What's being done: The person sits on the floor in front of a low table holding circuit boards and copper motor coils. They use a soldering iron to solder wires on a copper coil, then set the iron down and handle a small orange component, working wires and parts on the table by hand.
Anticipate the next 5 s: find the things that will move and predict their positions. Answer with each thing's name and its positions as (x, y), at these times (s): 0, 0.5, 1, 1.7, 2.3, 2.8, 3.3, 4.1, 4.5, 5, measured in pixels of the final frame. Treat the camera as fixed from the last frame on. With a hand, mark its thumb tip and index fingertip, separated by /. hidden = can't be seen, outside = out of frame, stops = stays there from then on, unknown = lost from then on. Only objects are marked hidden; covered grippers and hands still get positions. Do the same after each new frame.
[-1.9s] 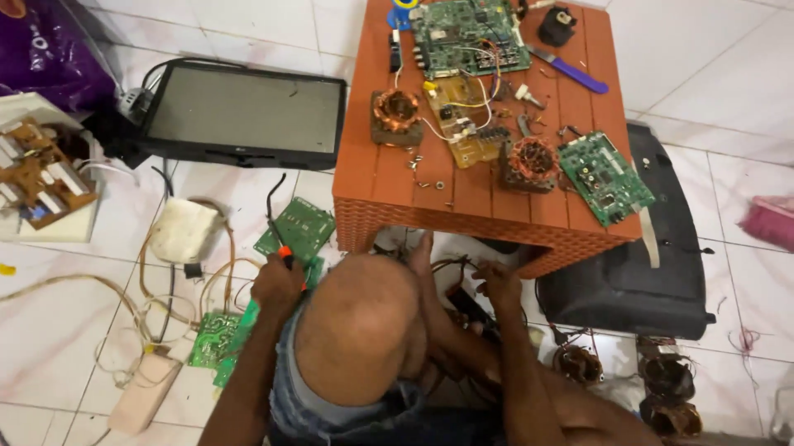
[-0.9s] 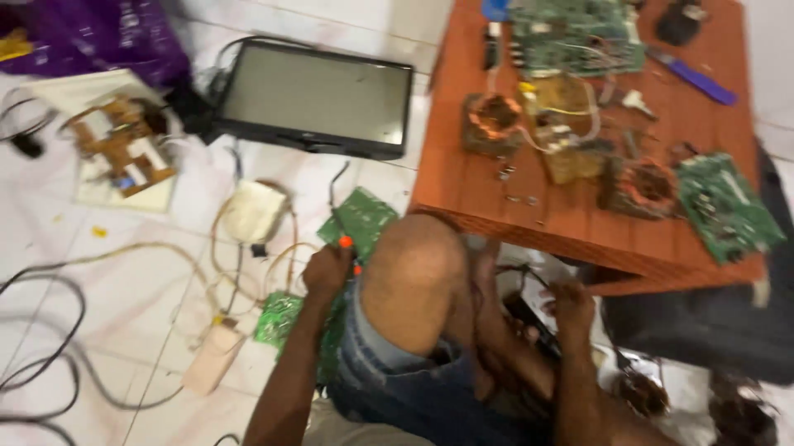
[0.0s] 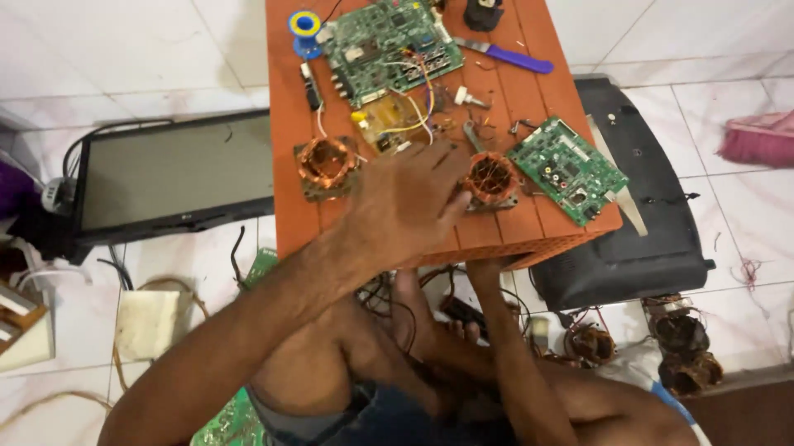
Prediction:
left hand: (465, 198)/(458, 172) (452, 203)/(451, 167) (461, 196)/(449, 187) (457, 189)/(451, 184) (459, 189)/(448, 184) (461, 190)/(454, 186) (467, 195)/(458, 200) (475, 213)/(483, 161) (477, 217)/(492, 162) (428, 184)/(425, 138)
right hand: (480, 244)/(484, 239) (469, 247)/(476, 246) (450, 309)/(451, 306) (440, 329)/(446, 329) (441, 325)/(446, 327) (442, 322)/(448, 327) (442, 325)/(447, 327) (439, 324)/(445, 323) (439, 322)/(443, 323) (426, 342)/(436, 337)

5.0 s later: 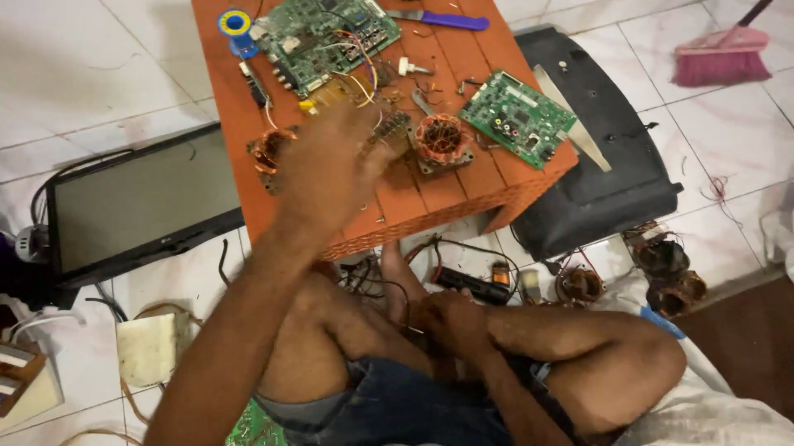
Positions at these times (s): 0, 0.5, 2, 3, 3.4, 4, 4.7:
small spool of orange copper wire: (500, 274) (500, 274) (500, 274) (508, 267) (511, 264) (558, 219) (576, 206)
left hand: (391, 155)/(381, 111) (343, 166)/(311, 118) (473, 151)/(463, 99) (423, 124)/(436, 111) (414, 126)/(430, 113) (579, 255)/(576, 199) (583, 217)/(569, 198)
right hand: (420, 315)/(430, 308) (416, 325)/(419, 316) (622, 284)/(613, 285) (498, 262)/(508, 263) (522, 260)/(530, 261) (588, 224)/(595, 212) (572, 215)/(585, 196)

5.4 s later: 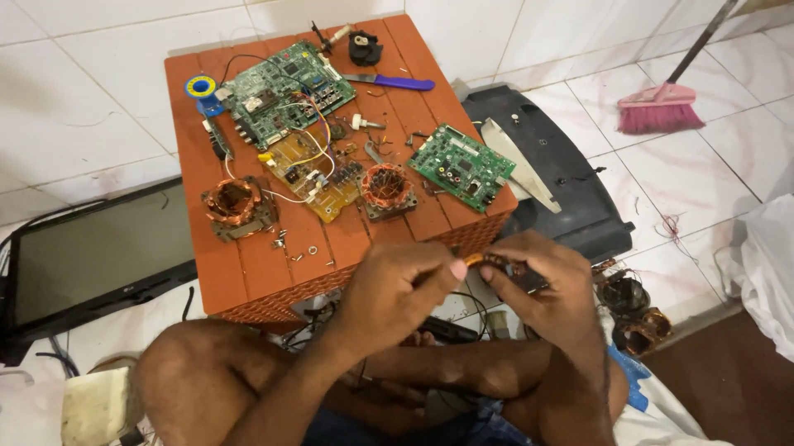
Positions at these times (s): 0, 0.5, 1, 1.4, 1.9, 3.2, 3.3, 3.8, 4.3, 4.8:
small spool of orange copper wire: (479, 260) (480, 270) (453, 258) (441, 238) (422, 231) (342, 246) (337, 260) (314, 288) (317, 285) (305, 282)
left hand: (460, 260)/(454, 295) (452, 257)/(478, 257) (464, 286)/(470, 233) (443, 260)/(453, 222) (422, 244)/(425, 211) (406, 250)/(415, 221) (414, 261)/(426, 232) (418, 291)/(446, 267) (424, 272)/(447, 267) (407, 253)/(421, 264)
right hand: (481, 264)/(483, 254) (492, 263)/(502, 258) (494, 261)/(504, 242) (508, 264)/(511, 265) (510, 279)/(505, 278) (504, 321)/(508, 332) (563, 323)/(554, 333) (553, 233)/(554, 246) (551, 240)/(546, 253) (525, 239)/(523, 243)

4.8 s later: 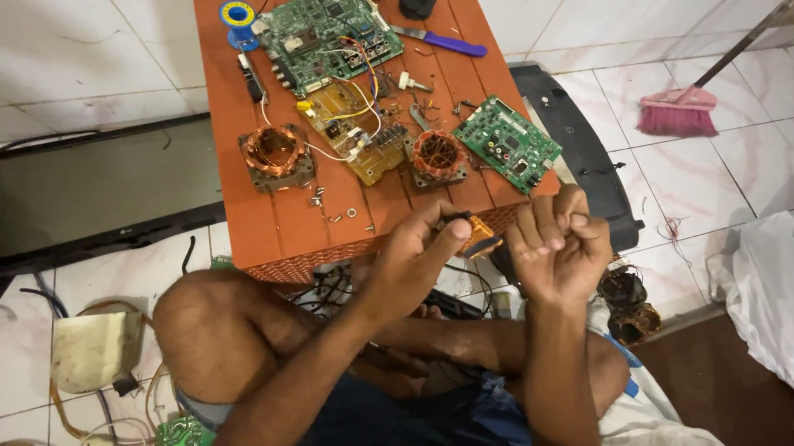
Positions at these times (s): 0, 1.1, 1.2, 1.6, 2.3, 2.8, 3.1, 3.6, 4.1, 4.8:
small spool of orange copper wire: (478, 237) (482, 201) (490, 206) (497, 226) (480, 241) (486, 211) (468, 192) (432, 160) (361, 77) (341, 55)
left hand: (466, 222)/(474, 235) (460, 196)/(463, 198) (470, 203)/(475, 204) (491, 217)/(496, 217) (479, 206)/(466, 232) (470, 191)/(468, 207) (464, 196)/(464, 173) (416, 144)/(431, 132) (338, 78)/(350, 60) (330, 75)/(338, 32)
right hand: (577, 222)/(573, 227) (532, 284)/(551, 292) (528, 278)/(549, 280) (490, 251)/(496, 261) (559, 232)/(556, 237) (490, 241)/(471, 253) (483, 200)/(479, 211) (523, 118)/(521, 132) (524, 144)/(520, 149) (536, 195)/(530, 180)

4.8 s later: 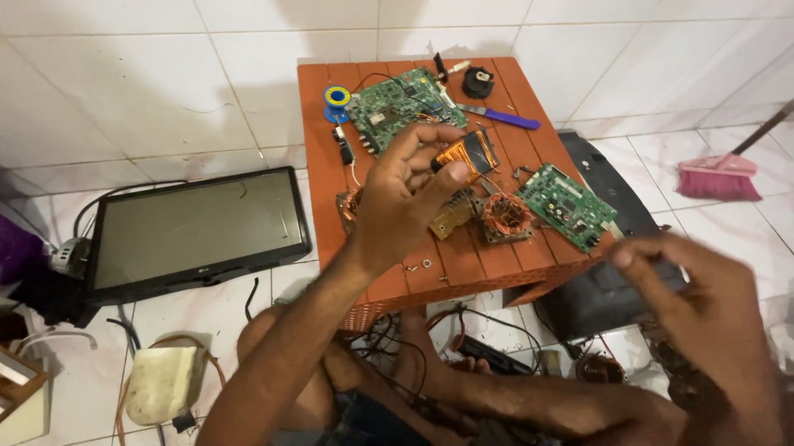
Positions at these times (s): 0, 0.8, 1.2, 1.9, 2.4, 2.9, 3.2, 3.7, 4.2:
small spool of orange copper wire: (466, 156) (454, 162) (463, 164) (468, 166) (465, 157) (461, 160) (444, 160) (447, 135) (452, 141)
left hand: (461, 173)/(461, 137) (447, 164)/(442, 159) (463, 166)/(453, 152) (464, 158)/(462, 131) (454, 154)/(455, 123) (460, 159)/(466, 122) (434, 142)/(454, 123) (443, 112)/(463, 104) (456, 119)/(462, 107)
right hand: (618, 269)/(610, 255) (484, 202)/(489, 182) (503, 187)/(489, 194) (491, 191)/(485, 170) (498, 187)/(490, 189) (529, 184)/(512, 194) (495, 140)/(488, 148) (472, 139)/(468, 139) (474, 131)/(475, 128)

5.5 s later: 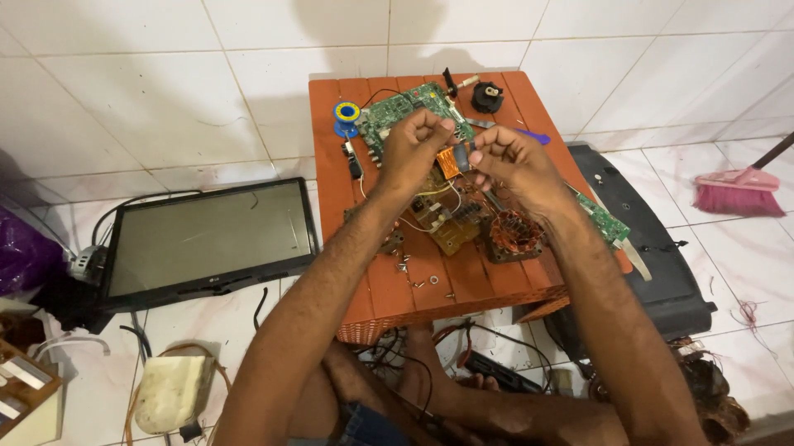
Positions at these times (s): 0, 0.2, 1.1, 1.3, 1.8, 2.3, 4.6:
small spool of orange copper wire: (454, 160) (459, 151) (446, 111) (444, 111) (456, 139) (443, 117) (429, 127)
left hand: (450, 121)/(449, 130) (446, 114)/(447, 125) (433, 112)/(435, 111) (426, 110)/(432, 111) (447, 124)/(448, 129) (420, 113)/(435, 106) (413, 112)/(423, 119)
right hand: (471, 152)/(471, 146) (477, 145)/(477, 139) (502, 142)/(488, 153) (507, 158)/(494, 171) (532, 100)/(519, 95) (533, 140)/(524, 156) unknown

